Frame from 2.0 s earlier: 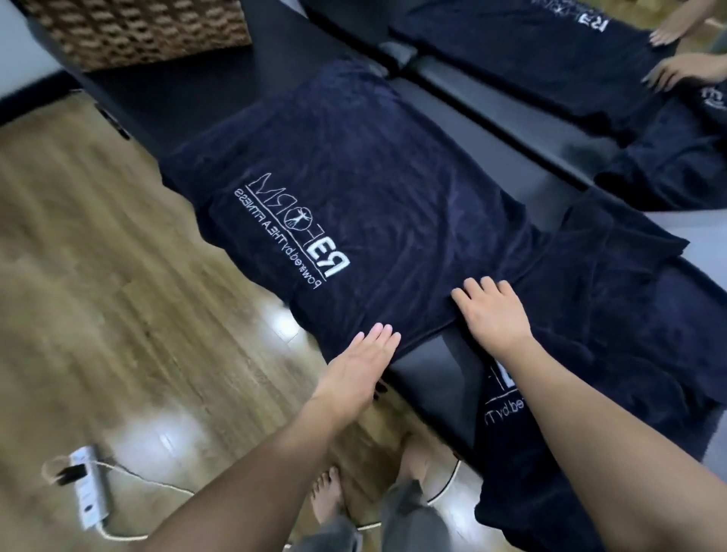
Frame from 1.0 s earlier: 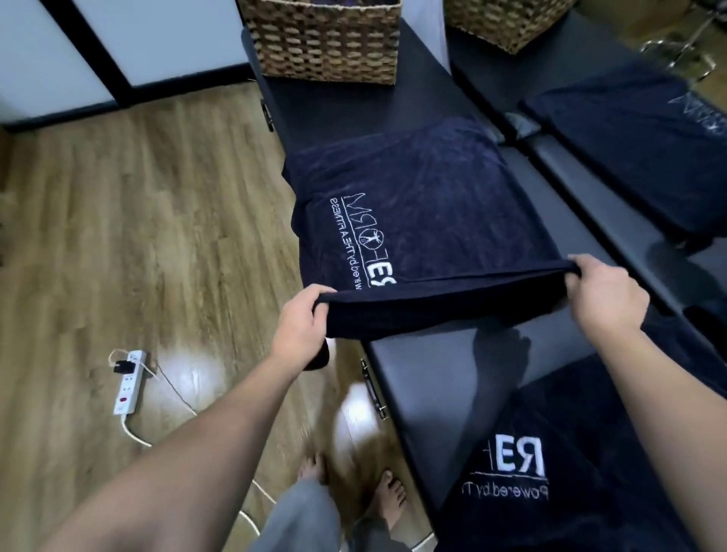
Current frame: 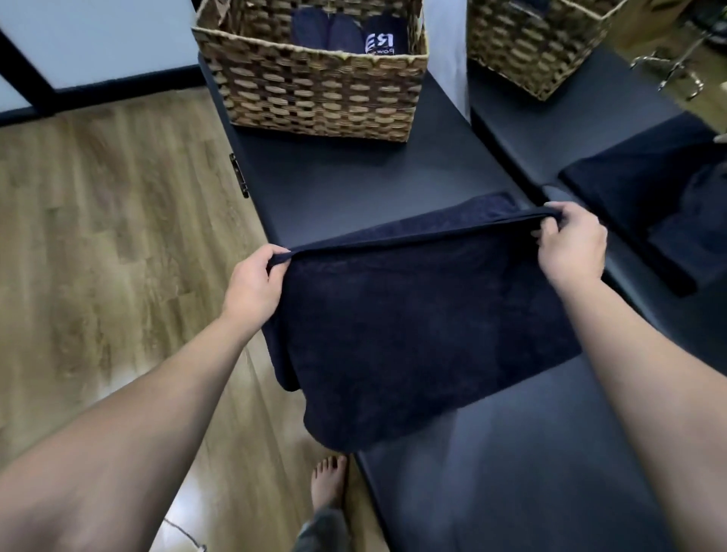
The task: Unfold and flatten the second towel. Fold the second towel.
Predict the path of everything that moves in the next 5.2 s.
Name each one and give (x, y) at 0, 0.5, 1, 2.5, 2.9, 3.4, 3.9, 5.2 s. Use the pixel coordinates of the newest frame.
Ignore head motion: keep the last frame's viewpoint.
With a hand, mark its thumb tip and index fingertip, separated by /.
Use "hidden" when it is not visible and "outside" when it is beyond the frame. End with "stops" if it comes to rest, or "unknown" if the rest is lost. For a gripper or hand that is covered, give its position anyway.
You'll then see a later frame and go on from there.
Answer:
navy towel with white logo: (420, 319) (402, 303) (412, 309) (440, 306) (442, 300) (435, 295) (417, 288) (391, 299)
left hand: (282, 258)/(289, 256) (286, 254)/(285, 232) (338, 278)/(334, 254) (456, 262)/(467, 237) (464, 268)/(476, 246) (384, 292)/(404, 271) (304, 294)/(305, 266) (286, 286)/(291, 293)
right hand: (550, 221)/(541, 207) (465, 229)/(471, 211) (463, 232)/(496, 215) (574, 312)/(580, 324) (537, 325)/(562, 344) (439, 357)/(486, 368) (369, 411)/(392, 437) (325, 445)/(327, 436)

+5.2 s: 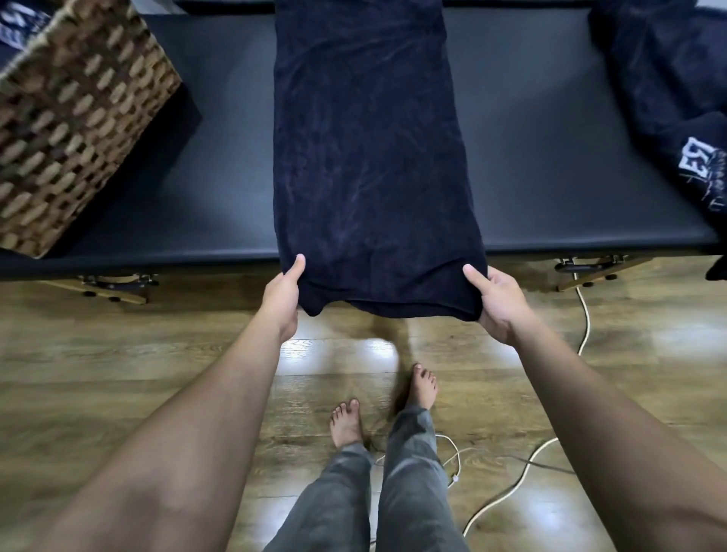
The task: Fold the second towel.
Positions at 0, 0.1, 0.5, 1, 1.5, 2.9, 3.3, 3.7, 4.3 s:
navy towel with white logo: (373, 154) (373, 158) (370, 145) (369, 129) (369, 126) (363, 116) stops
left hand: (307, 255)/(312, 260) (303, 257)/(308, 260) (280, 235)/(285, 233) (347, 242)/(339, 205) (332, 235)/(326, 220) (353, 178)/(341, 190) (368, 192)/(345, 201) (371, 172)/(352, 192) (370, 161)/(353, 188)
right hand: (465, 269)/(455, 271) (467, 268)/(460, 269) (487, 235)/(485, 223) (423, 236)/(432, 208) (417, 249)/(426, 214) (401, 206)/(423, 208) (398, 179)/(416, 190) (390, 192)/(414, 203) (394, 191)/(414, 196)

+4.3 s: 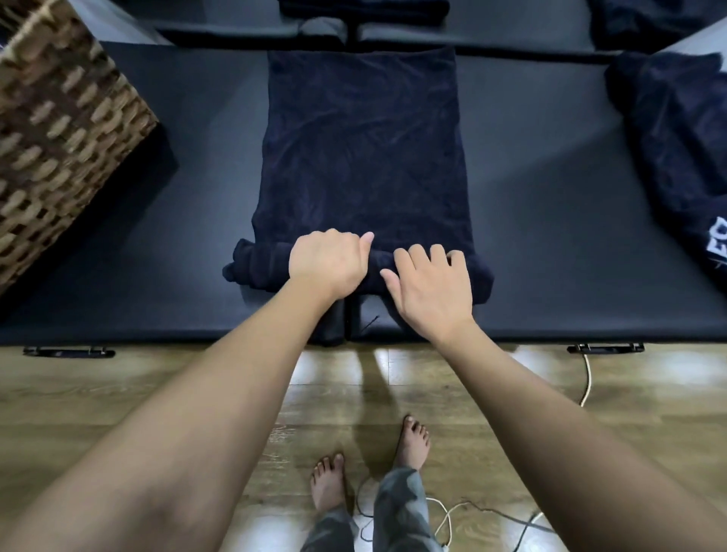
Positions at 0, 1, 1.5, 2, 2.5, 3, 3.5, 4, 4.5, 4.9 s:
navy towel with white logo: (363, 182) (362, 179) (364, 165) (364, 154) (364, 149) (363, 142) (362, 136) (363, 130) (364, 122) (364, 122)
left hand: (366, 233)/(345, 257) (354, 270)/(336, 251) (356, 205)/(341, 227) (358, 192)/(341, 223) (361, 187)/(347, 209) (362, 203)/(352, 198) (359, 151)/(350, 181) (362, 136)/(349, 169) (360, 136)/(349, 159) (358, 139)/(351, 149)
right hand: (392, 267)/(415, 272) (378, 227)/(397, 250) (383, 223)/(399, 234) (386, 215)/(399, 215) (386, 185)/(398, 205) (383, 169)/(395, 196) (384, 164)/(395, 181) (383, 161)/(390, 161) (386, 134)/(392, 154) (382, 129)/(394, 149)

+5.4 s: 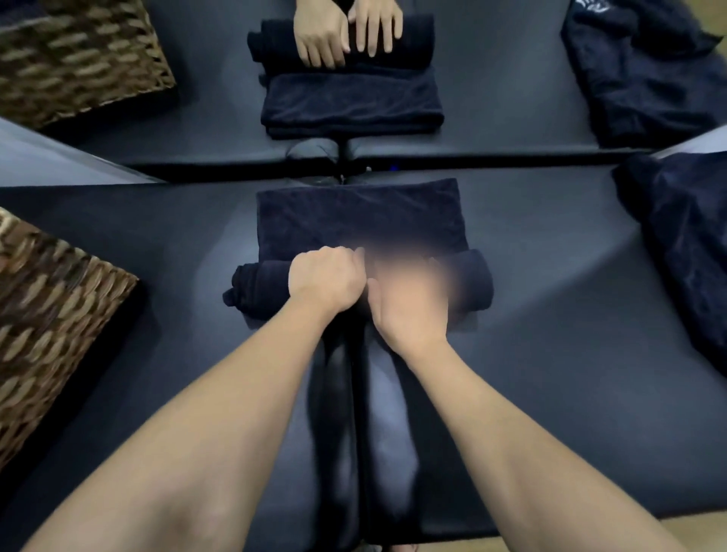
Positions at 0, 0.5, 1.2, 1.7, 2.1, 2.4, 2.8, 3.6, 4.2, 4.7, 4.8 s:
navy towel with white logo: (361, 256) (360, 249) (359, 234) (356, 220) (357, 203) (355, 194) (351, 224) (310, 309) (65, 231) outside outside
left hand: (356, 247)/(345, 276) (353, 241)/(345, 262) (351, 215)/(343, 239) (346, 212)/(341, 217) (345, 182)/(340, 193) (343, 168)/(340, 189) (332, 183)/(337, 194) (272, 226)/(301, 258) outside/(51, 129) unknown
right hand: (378, 275)/(390, 270) (380, 242)/(389, 256) (375, 228)/(382, 228) (368, 188)/(379, 211) (366, 175)/(377, 195) (362, 161)/(369, 181) (358, 184)/(371, 212) (334, 250)/(334, 285) outside/(38, 172) unknown

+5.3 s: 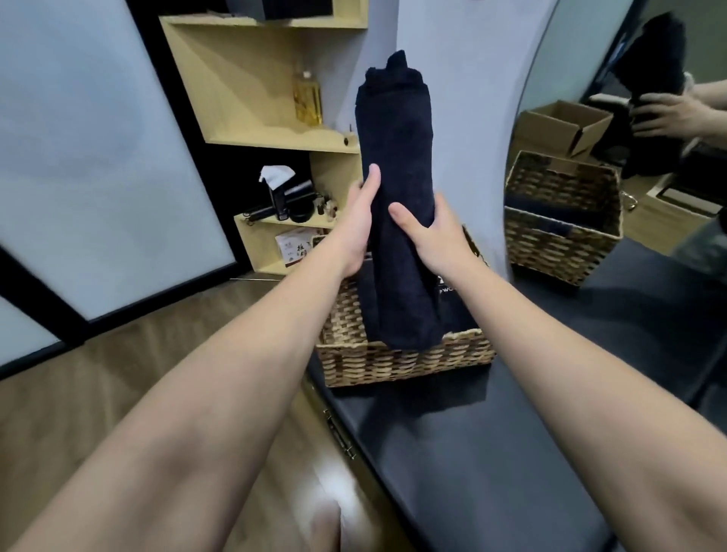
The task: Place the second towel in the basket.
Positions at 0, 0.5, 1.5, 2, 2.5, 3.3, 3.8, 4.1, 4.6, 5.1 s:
navy towel with white logo: (400, 207) (346, 257) (344, 325) (344, 326) (344, 321) (344, 323) (344, 331) (344, 324) stops
left hand: (381, 164)/(385, 181) (335, 218)/(336, 238) (347, 262)/(345, 267) (342, 267)/(332, 269) (349, 302)/(331, 280) (342, 314)/(340, 273) (340, 322)/(342, 278) stops
right hand: (386, 206)/(404, 194) (344, 257)/(356, 248) (331, 308)/(351, 318) (336, 304)/(357, 308) (344, 344)/(349, 319) (354, 360)/(353, 328) (353, 369)/(366, 346) (346, 364)/(365, 348) (360, 360)/(339, 331) (360, 363)/(339, 335)

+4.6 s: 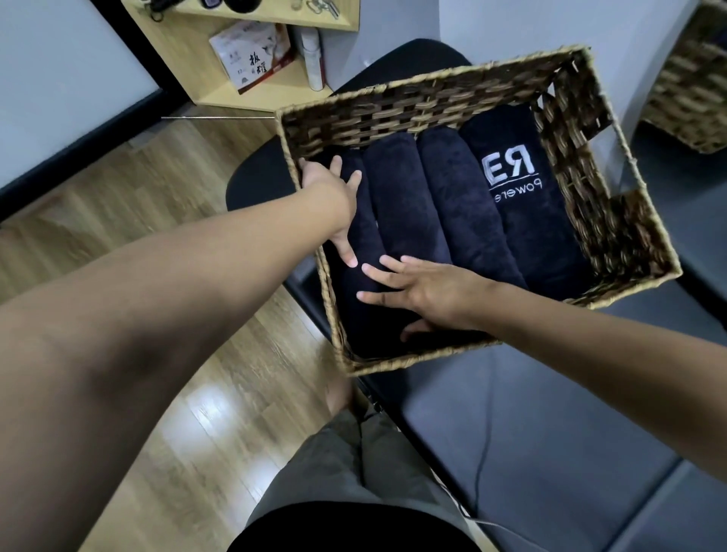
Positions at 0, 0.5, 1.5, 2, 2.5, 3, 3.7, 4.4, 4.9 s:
navy towel with white logo: (363, 259) (361, 261) (359, 261) (359, 262) (359, 261) (361, 278) (361, 278) (361, 278) hidden
left hand: (363, 267)/(356, 166) (357, 266)/(355, 167) (344, 252)/(354, 163) (352, 252)/(357, 166) (365, 244)/(378, 151) (403, 232)/(414, 160) (486, 183)/(483, 145) (594, 203)/(587, 161) outside
right hand: (398, 333)/(358, 285) (397, 335)/(357, 285) (387, 313)/(340, 284) (398, 317)/(347, 291) (412, 316)/(393, 242) (419, 299)/(415, 230) (492, 260)/(501, 208) (587, 235)/(603, 212) outside

